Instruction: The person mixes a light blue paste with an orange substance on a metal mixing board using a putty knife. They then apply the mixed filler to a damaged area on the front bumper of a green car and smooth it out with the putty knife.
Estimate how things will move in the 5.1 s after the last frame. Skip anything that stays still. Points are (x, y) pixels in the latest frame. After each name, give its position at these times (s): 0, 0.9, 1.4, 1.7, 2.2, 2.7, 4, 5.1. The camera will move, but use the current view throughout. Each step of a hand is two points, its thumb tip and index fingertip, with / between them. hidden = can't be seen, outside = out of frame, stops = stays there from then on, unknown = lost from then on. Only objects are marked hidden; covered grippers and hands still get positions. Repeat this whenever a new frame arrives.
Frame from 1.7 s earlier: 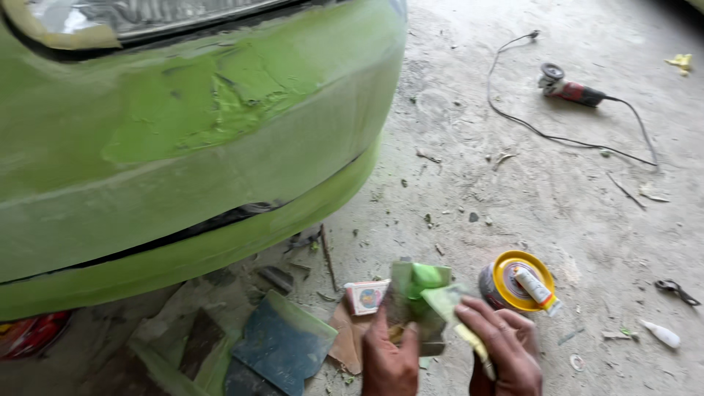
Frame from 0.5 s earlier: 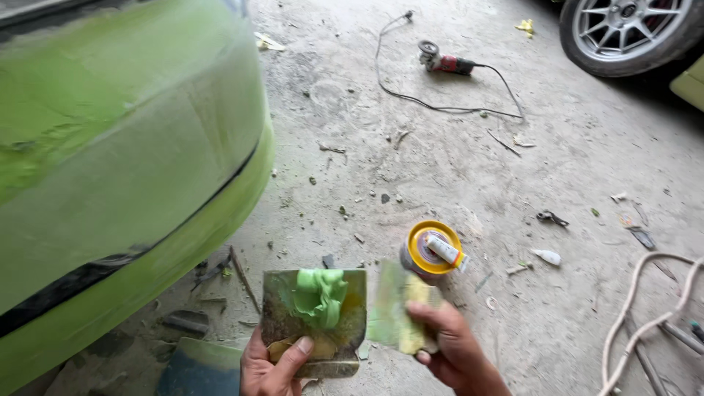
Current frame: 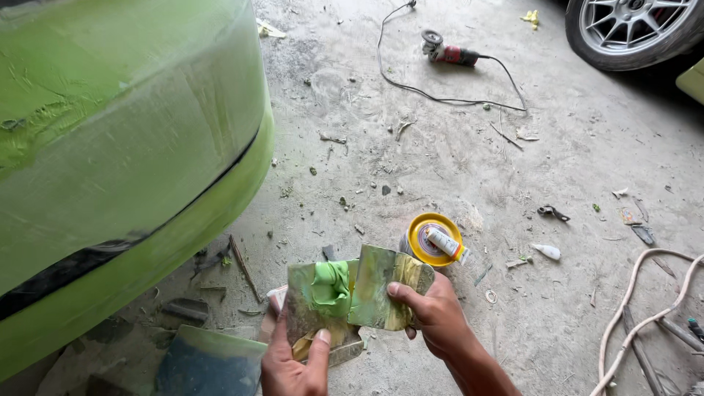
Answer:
metal mixing board with green filler: (323, 308) (326, 310) (356, 307) (312, 302) (317, 300) (316, 302) (311, 312) (326, 328)
putty knife with yellow taped grip: (388, 289) (379, 320) (384, 275) (387, 282) (338, 318) (348, 298) (429, 259) (383, 306)
left hand: (323, 339)/(287, 295) (338, 342)/(333, 294) (340, 343)/(333, 295) (312, 320)/(287, 286) (317, 327)/(293, 289) (312, 324)/(294, 285) (309, 332)/(286, 303) (330, 346)/(318, 299)
right hand: (389, 289)/(395, 281) (437, 338)/(384, 315) (401, 281)/(377, 275) (392, 286)/(379, 265) (364, 325)/(339, 299) (359, 309)/(341, 287) (432, 266)/(430, 259) (408, 321)/(380, 312)

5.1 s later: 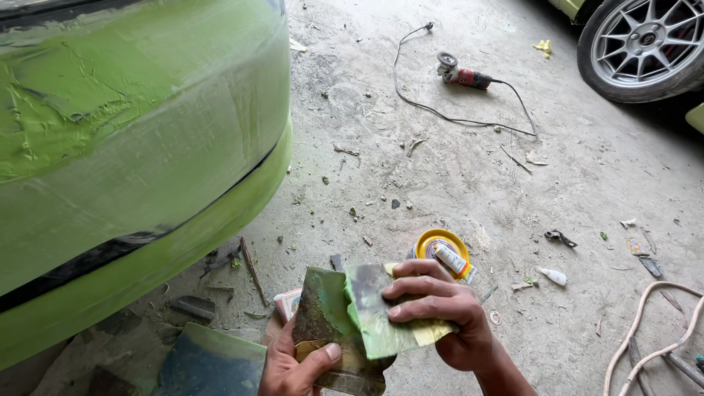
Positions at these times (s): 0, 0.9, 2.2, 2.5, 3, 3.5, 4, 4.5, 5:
metal mixing board with green filler: (333, 330) (325, 308) (324, 313) (323, 314) (347, 315) (361, 324) (353, 333) (323, 310) (327, 311)
putty knife with yellow taped grip: (396, 309) (357, 308) (407, 300) (421, 292) (391, 295) (403, 278) (403, 289) (414, 295) (393, 292)
left hand: (337, 347)/(327, 301) (329, 330)/(295, 292) (318, 333)/(299, 294) (318, 335)/(298, 298) (347, 339)/(320, 289) (353, 348)/(334, 299) (344, 349)/(334, 302) (320, 323)/(294, 290) (324, 332)/(292, 295)
right hand: (420, 325)/(392, 315) (375, 319)/(357, 301) (411, 296)/(406, 294) (422, 288)/(418, 284) (390, 292)/(398, 279) (403, 277)/(407, 263) (420, 300)/(399, 295) (421, 308)/(412, 293) (398, 293)/(400, 285)

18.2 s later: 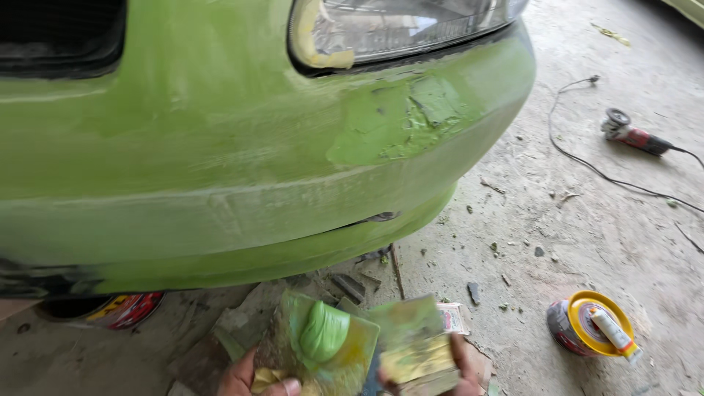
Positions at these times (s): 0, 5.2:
putty knife with yellow taped grip: (415, 343) (362, 251)
right hand: (452, 332)/(417, 323) (340, 280)/(332, 252)

